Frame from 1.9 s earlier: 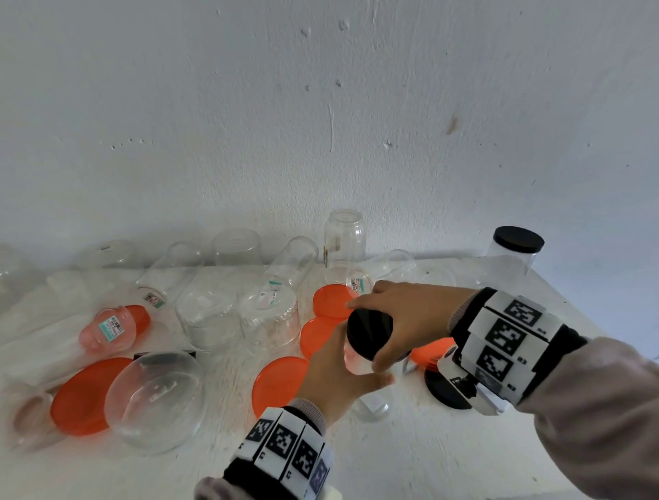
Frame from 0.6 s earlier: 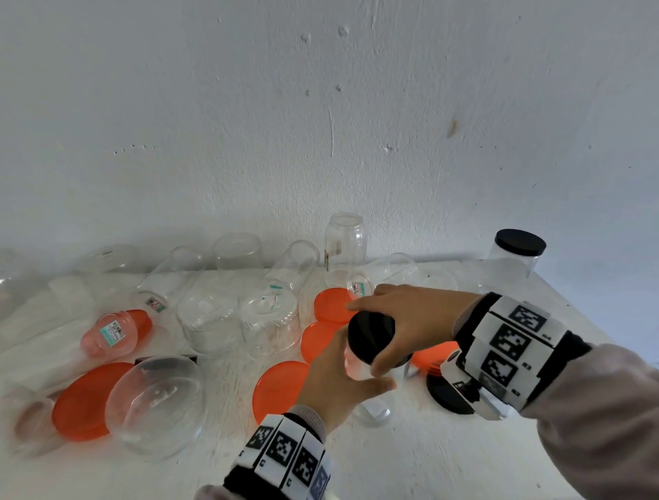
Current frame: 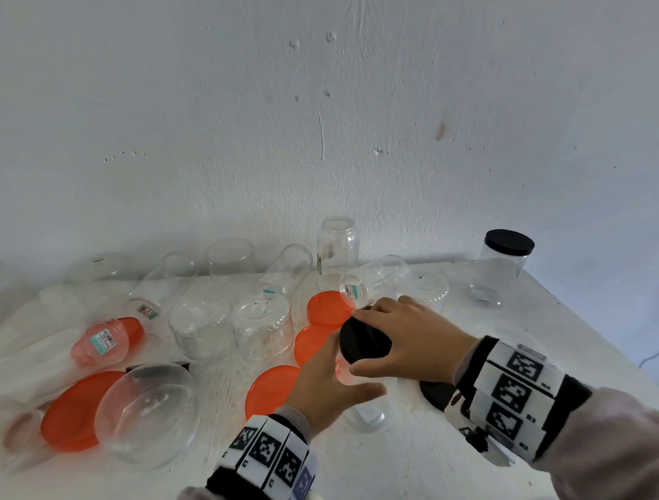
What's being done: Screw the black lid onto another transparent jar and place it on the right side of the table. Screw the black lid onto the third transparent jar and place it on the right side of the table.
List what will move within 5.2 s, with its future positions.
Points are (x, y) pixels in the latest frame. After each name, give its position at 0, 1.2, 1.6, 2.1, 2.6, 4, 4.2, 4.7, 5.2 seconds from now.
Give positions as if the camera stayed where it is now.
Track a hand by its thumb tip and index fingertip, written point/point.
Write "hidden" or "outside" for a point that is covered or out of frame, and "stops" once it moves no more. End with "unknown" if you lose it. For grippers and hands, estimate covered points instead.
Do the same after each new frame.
tall transparent jar: (364, 406) (447, 265) (451, 263) (457, 261) stops
black screw lid: (366, 340) (446, 234) (453, 234) (463, 233) stops
tall transparent jar with label: (374, 280) (374, 280) (374, 280) (354, 286) (376, 259) (359, 321) (354, 341) (357, 359) (374, 380)
black screw lid: hidden (373, 315) (373, 315) (373, 315) (380, 315) (325, 251) (328, 259) (350, 293) (380, 326)
left hand: (386, 386)/(364, 327) (313, 421)/(309, 359) (318, 404)/(315, 352) (367, 333)/(359, 313) (394, 326)/(366, 306) (336, 248)/(308, 246) (342, 259)/(313, 246) (370, 306)/(338, 269) (396, 355)/(373, 289)
right hand: (347, 367)/(346, 315) (437, 246)/(457, 224) (419, 248)/(433, 232) (367, 292)/(339, 269) (378, 288)/(370, 243) (384, 367)/(391, 353) (371, 405)/(378, 361) (365, 417)/(373, 353) (367, 391)/(371, 318)

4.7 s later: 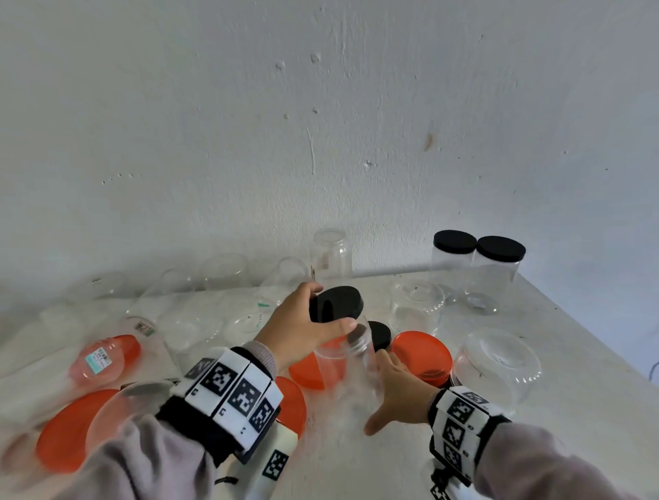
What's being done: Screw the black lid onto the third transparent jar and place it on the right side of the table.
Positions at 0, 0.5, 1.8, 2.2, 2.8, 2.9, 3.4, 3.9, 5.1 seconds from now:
tall transparent jar with label: (349, 371) (361, 393) (357, 386) (358, 387) stops
black screw lid: (337, 305) (367, 338) (356, 342) stops
left hand: (355, 318)/(325, 282) (382, 366)/(360, 301) (377, 387)/(348, 332) stops
right hand: (357, 430)/(366, 364) (356, 404)/(360, 329) (353, 375)/(327, 329) (335, 374)/(338, 324) (337, 374)/(341, 327) (327, 367)/(352, 325) (345, 375)/(336, 328) (354, 376)/(327, 325) (343, 372)/(336, 326)

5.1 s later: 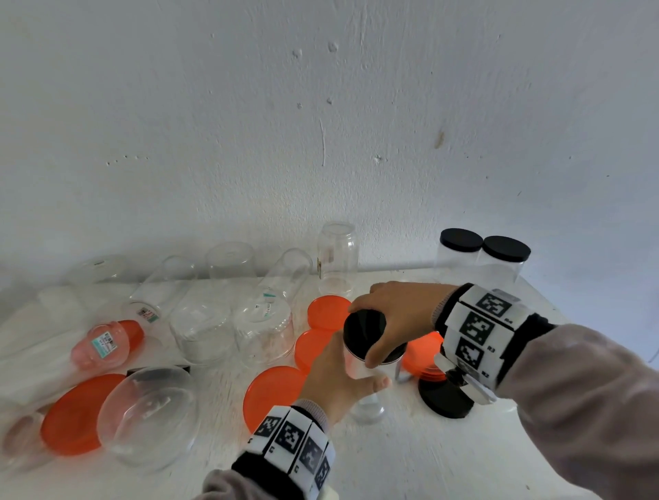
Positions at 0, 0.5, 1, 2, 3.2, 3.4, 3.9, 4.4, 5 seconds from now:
right hand: (358, 363)/(349, 318) (373, 364)/(338, 317) (360, 364)/(343, 312) (356, 363)/(350, 318) (344, 353)/(355, 308) (356, 363)/(346, 314) (350, 354)/(349, 313) (352, 358)/(351, 313) (348, 351)/(357, 304)

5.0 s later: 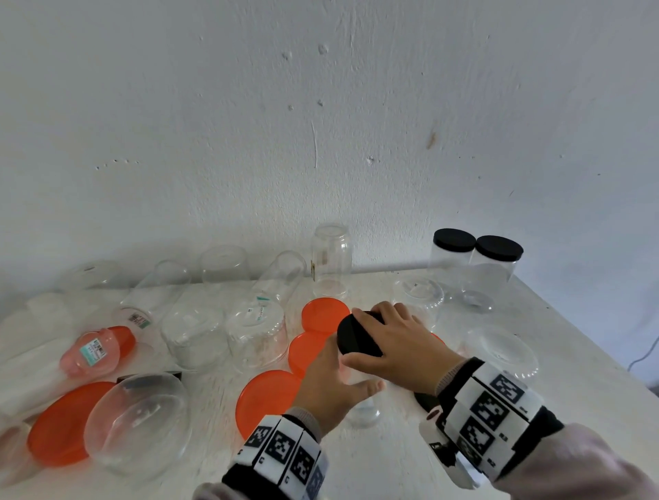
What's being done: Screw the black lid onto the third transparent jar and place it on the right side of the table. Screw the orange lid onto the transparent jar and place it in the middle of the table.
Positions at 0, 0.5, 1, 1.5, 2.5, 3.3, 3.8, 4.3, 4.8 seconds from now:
tall transparent jar with label: (362, 386) (380, 377) (537, 290) (536, 318) (545, 316) stops
black screw lid: (361, 335) (394, 331) (558, 259) (546, 282) (564, 280) stops
short wide transparent jar: (500, 355) (500, 355) (500, 355) (500, 355) (500, 355) (402, 364) (347, 375) (359, 374) (361, 400)
orange screw lid: (307, 353) (307, 353) (326, 354) (328, 352) (347, 348) (334, 333) (318, 339) (333, 344) (362, 362)
left hand: (381, 381)/(359, 330) (358, 390)/(336, 325) (333, 364)/(313, 317) (339, 370)/(315, 322) (365, 366)/(329, 310) (347, 323)/(317, 305) (334, 330)/(303, 309) (356, 347)/(316, 312) (379, 386)/(344, 317)
right hand: (340, 354)/(349, 306) (370, 349)/(383, 296) (531, 277)/(565, 246) (531, 298)/(555, 276) (456, 344)/(478, 310) (395, 389)/(402, 328) (341, 402)/(360, 351) (356, 412)/(371, 349) (357, 427)/(362, 346)

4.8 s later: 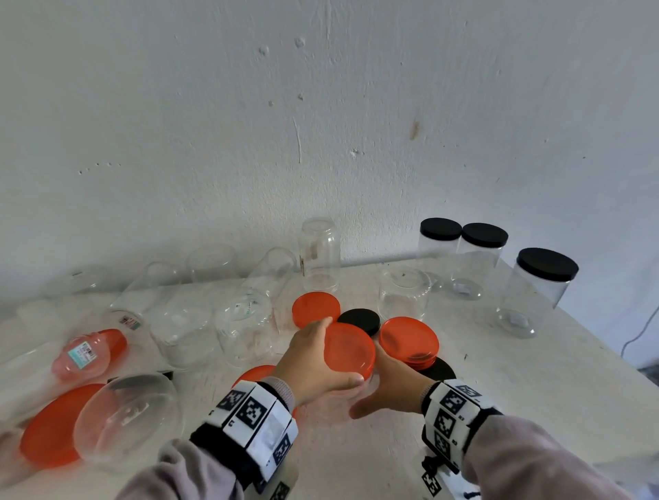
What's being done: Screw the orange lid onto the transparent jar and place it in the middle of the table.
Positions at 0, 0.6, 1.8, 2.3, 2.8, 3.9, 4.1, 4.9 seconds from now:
short wide transparent jar: (344, 389) (337, 397) (338, 400) stops
orange screw lid: (346, 352) (333, 358) (335, 362) stops
left hand: (364, 375)/(330, 310) (350, 407)/(313, 333) (349, 404)/(316, 342) stops
right hand: (345, 416)/(351, 337) (336, 400)/(318, 317) (312, 387)/(317, 332) (313, 390)/(315, 332) (311, 392)/(315, 332) (327, 403)/(306, 333) (329, 400)/(307, 336) (310, 391)/(321, 329)

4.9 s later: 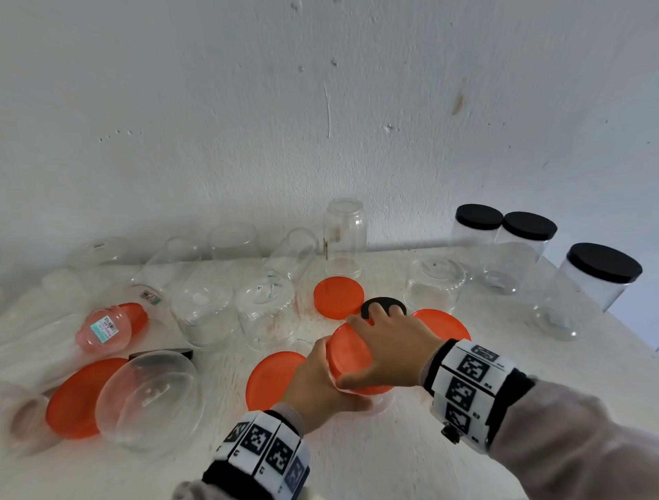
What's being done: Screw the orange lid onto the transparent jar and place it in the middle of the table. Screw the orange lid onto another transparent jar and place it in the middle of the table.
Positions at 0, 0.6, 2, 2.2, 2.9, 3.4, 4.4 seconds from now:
short wide transparent jar: (362, 398) (368, 386) (387, 285) stops
orange screw lid: (359, 358) (370, 349) (387, 257) stops
short wide transparent jar: (435, 282) (435, 282) (463, 279) (459, 278) (427, 330) (374, 361) (353, 396)
orange screw lid: (338, 297) (338, 297) (338, 297) (354, 291) (343, 294) (326, 293) (362, 354)
left hand: (377, 404)/(342, 333) (386, 394)/(342, 306) (390, 286)/(362, 250) (365, 284)/(336, 263) (358, 293)/(314, 276) (335, 273)/(300, 268) (382, 379)/(336, 305)
right hand: (335, 385)/(346, 318) (409, 279)/(436, 241) (448, 309)/(482, 243) (447, 308)/(478, 247) (423, 351)/(439, 290) (380, 387)/(393, 337) (366, 424)/(360, 340)

